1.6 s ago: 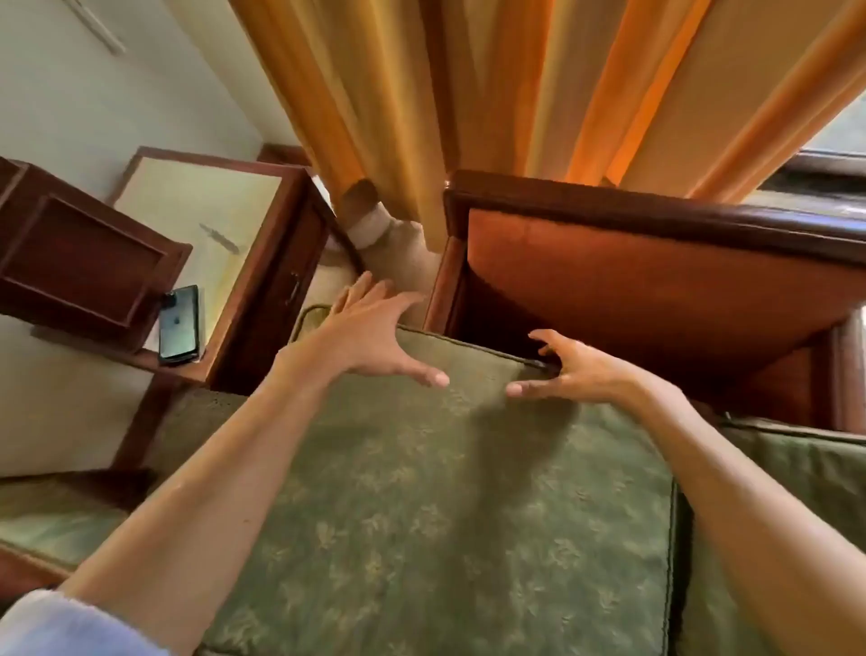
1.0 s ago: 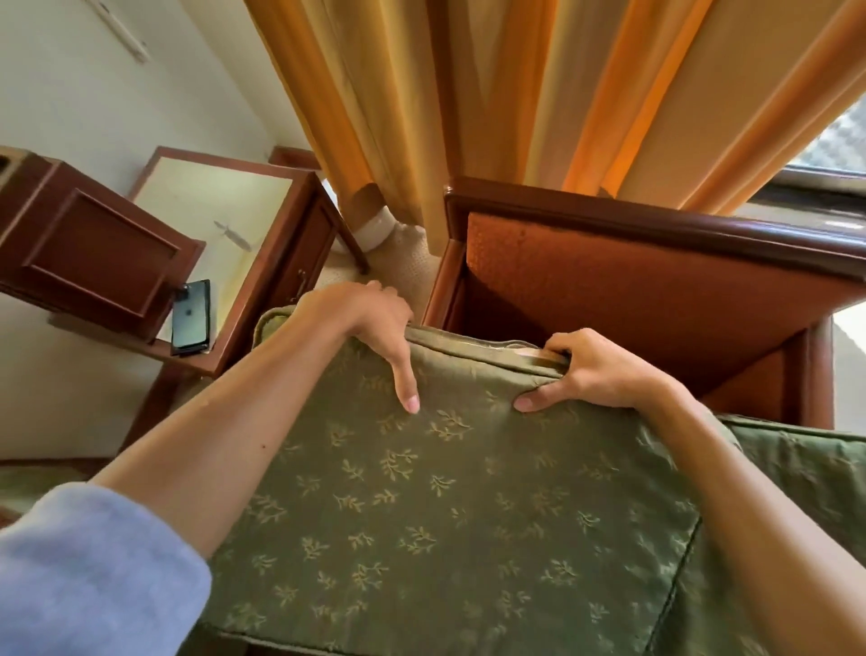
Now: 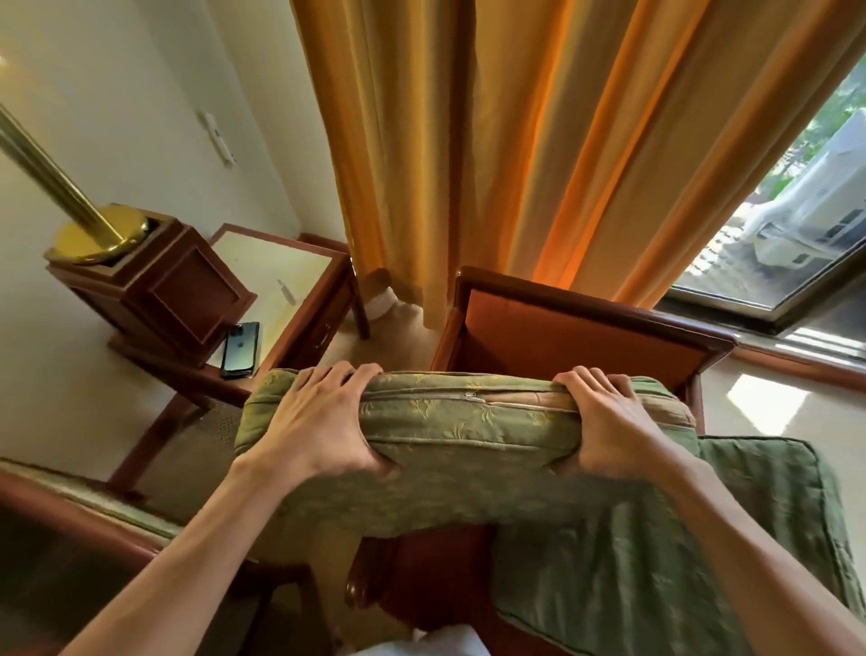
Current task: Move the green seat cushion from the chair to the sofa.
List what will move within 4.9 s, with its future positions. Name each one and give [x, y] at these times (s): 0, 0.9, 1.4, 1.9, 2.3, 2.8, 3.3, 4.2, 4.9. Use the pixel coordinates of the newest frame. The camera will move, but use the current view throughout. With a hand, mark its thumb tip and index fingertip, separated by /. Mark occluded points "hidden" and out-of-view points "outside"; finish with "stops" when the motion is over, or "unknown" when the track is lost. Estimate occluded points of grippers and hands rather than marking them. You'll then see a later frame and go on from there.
green leaf-patterned seat cushion: [467, 453] outside outside outside outside outside outside outside outside
left hand: [408, 475]/[384, 366] outside outside outside outside unknown
right hand: [545, 477]/[549, 388] outside outside outside outside outside outside unknown

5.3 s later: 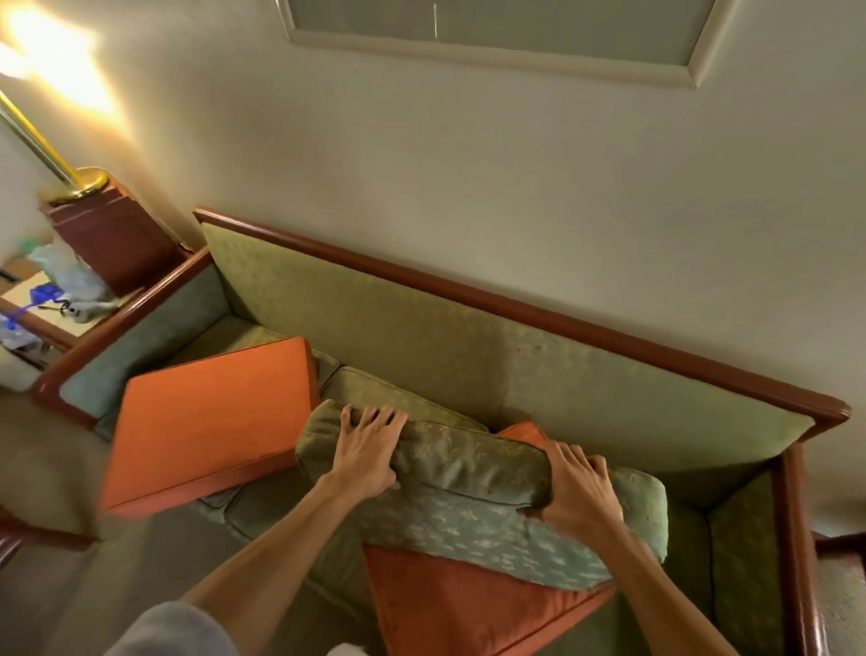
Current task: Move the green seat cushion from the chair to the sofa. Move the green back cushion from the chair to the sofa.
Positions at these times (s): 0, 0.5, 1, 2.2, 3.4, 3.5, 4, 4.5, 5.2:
green leaf-patterned seat cushion: [474, 498] [409, 362] [420, 344] [414, 353] stops
left hand: [403, 487]/[406, 415] [338, 351]/[344, 300] [375, 318]/[386, 278] [381, 281]/[376, 250] unknown
right hand: [515, 512]/[535, 444] [426, 364]/[451, 326] [428, 333]/[462, 308] [424, 315]/[468, 306] unknown

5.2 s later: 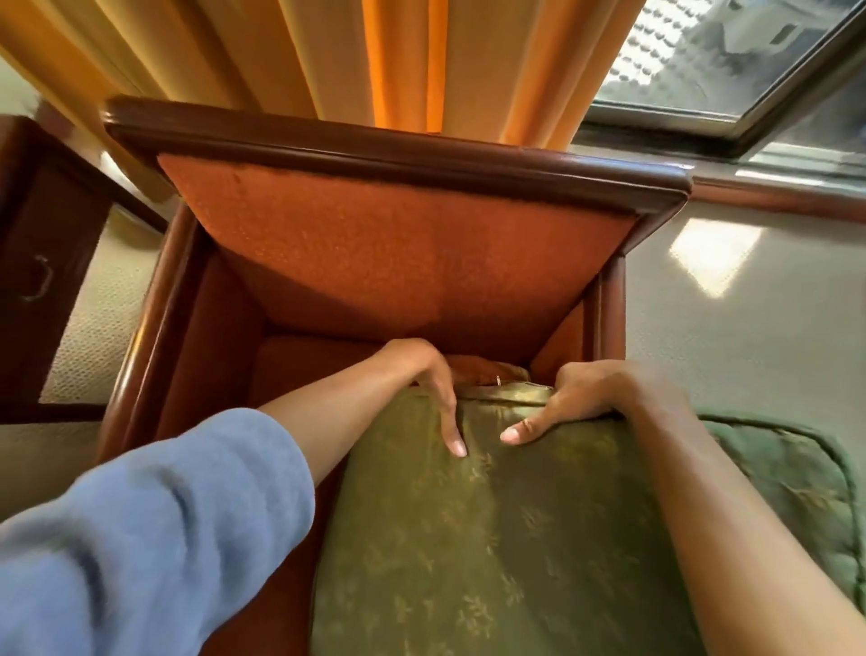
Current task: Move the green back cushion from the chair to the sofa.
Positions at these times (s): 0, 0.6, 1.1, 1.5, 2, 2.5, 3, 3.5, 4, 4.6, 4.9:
green leaf-patterned back cushion: [555, 534] outside hidden hidden hidden hidden hidden hidden hidden hidden hidden
left hand: [457, 462]/[448, 427] outside/[375, 540] unknown
right hand: [508, 442]/[551, 417] outside/[514, 564] unknown

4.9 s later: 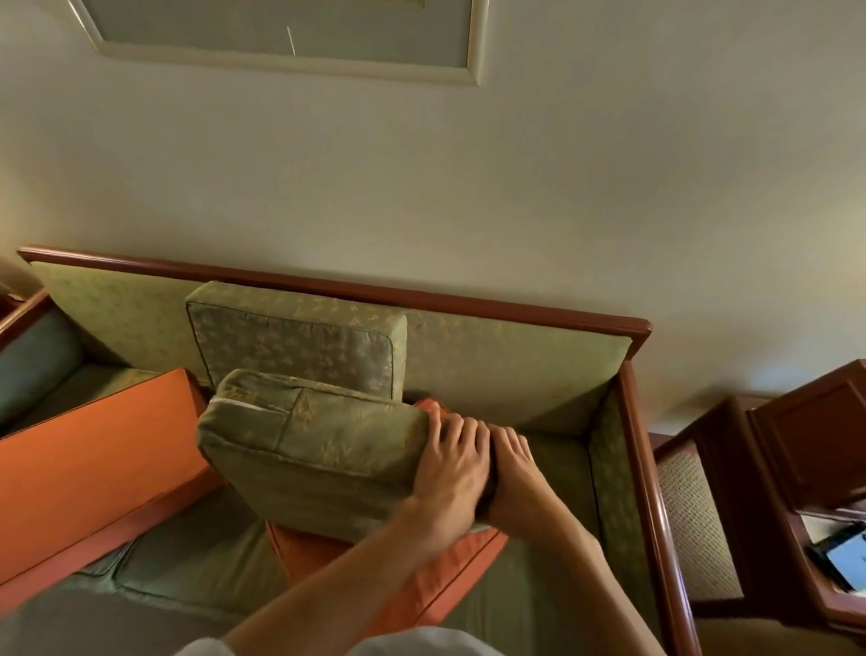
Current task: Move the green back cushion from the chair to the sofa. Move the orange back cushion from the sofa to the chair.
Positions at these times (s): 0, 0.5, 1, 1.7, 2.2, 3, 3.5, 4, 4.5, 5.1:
green leaf-patterned back cushion: [345, 453] [417, 480] [359, 463] [339, 479] [335, 414] [337, 407] [336, 387] stops
orange back cushion: [392, 555] [392, 555] [392, 555] [392, 555] [392, 555] [392, 555] [392, 555] [392, 555] [400, 512] [398, 532]
left hand: [478, 509]/[469, 444] [394, 442]/[409, 336] [202, 451]/[210, 370] [254, 475]/[262, 400] [243, 384]/[249, 329] [269, 359]/[273, 317] [289, 394]/[273, 375] [323, 484]/[275, 520] [350, 520]/[288, 527] [369, 515]/[350, 477]
right hand: [460, 508]/[474, 430] [363, 452]/[390, 342] [357, 496]/[393, 410] [332, 483]/[359, 428] [318, 376]/[337, 332] [318, 349]/[343, 312] [309, 362]/[341, 349] [411, 443]/[454, 411] [431, 477]/[471, 435] [432, 483]/[444, 465]

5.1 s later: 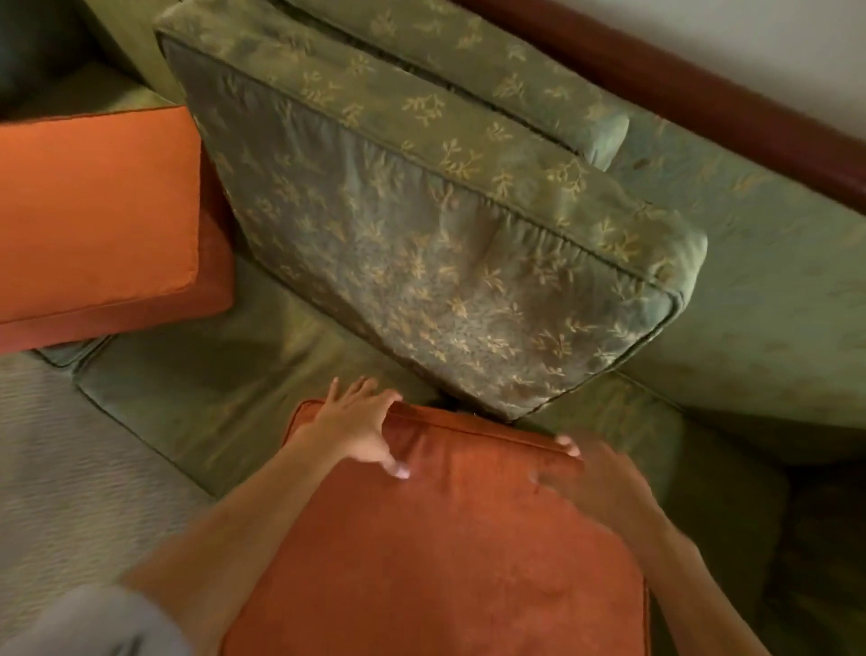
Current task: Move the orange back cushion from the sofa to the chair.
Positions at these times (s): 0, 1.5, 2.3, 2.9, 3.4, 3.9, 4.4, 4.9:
orange back cushion: [447, 555] [484, 428] [509, 536] outside outside outside outside outside
left hand: [408, 472]/[398, 387] [288, 435]/[353, 299] outside/[356, 565] unknown
right hand: [532, 474]/[558, 440] outside/[693, 561] outside unknown

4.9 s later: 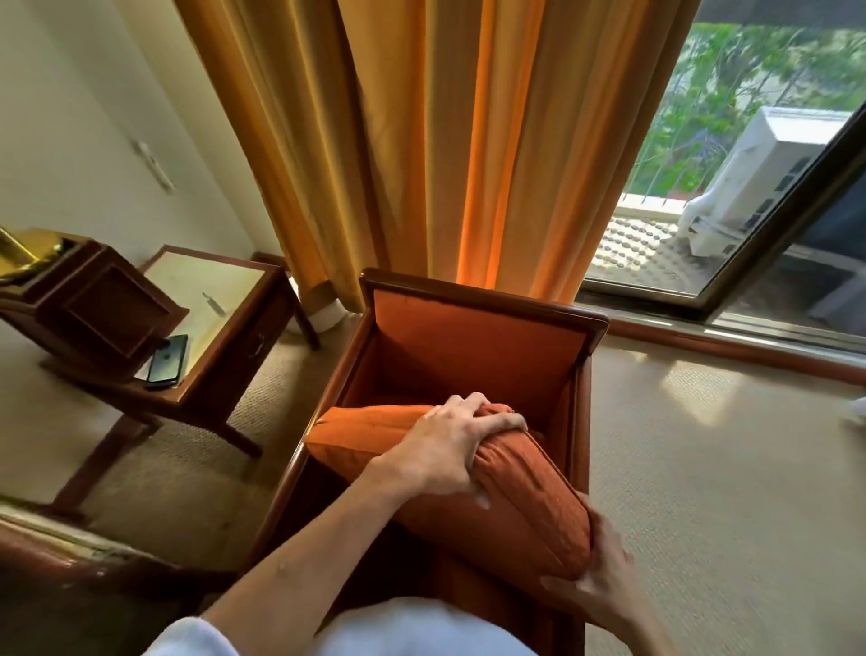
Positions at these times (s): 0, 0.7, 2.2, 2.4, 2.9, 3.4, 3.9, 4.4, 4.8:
orange back cushion: [453, 487] [440, 466] [352, 441] [406, 468] [403, 491] [428, 477] [439, 405] [459, 344] [468, 344]
left hand: [490, 508]/[527, 420] [357, 453]/[363, 378] [245, 445]/[246, 349] [300, 482]/[309, 380] [316, 486]/[312, 408] [367, 468]/[386, 421] [387, 397]/[398, 348] [418, 342]/[427, 297] [426, 342]/[433, 298]
right hand: [536, 591]/[569, 499] [518, 512]/[527, 412] [442, 478]/[451, 435] [490, 507]/[497, 454] [456, 523]/[468, 449] [496, 518]/[500, 470] [518, 422]/[523, 382] [513, 358]/[522, 322] [510, 361]/[524, 319]

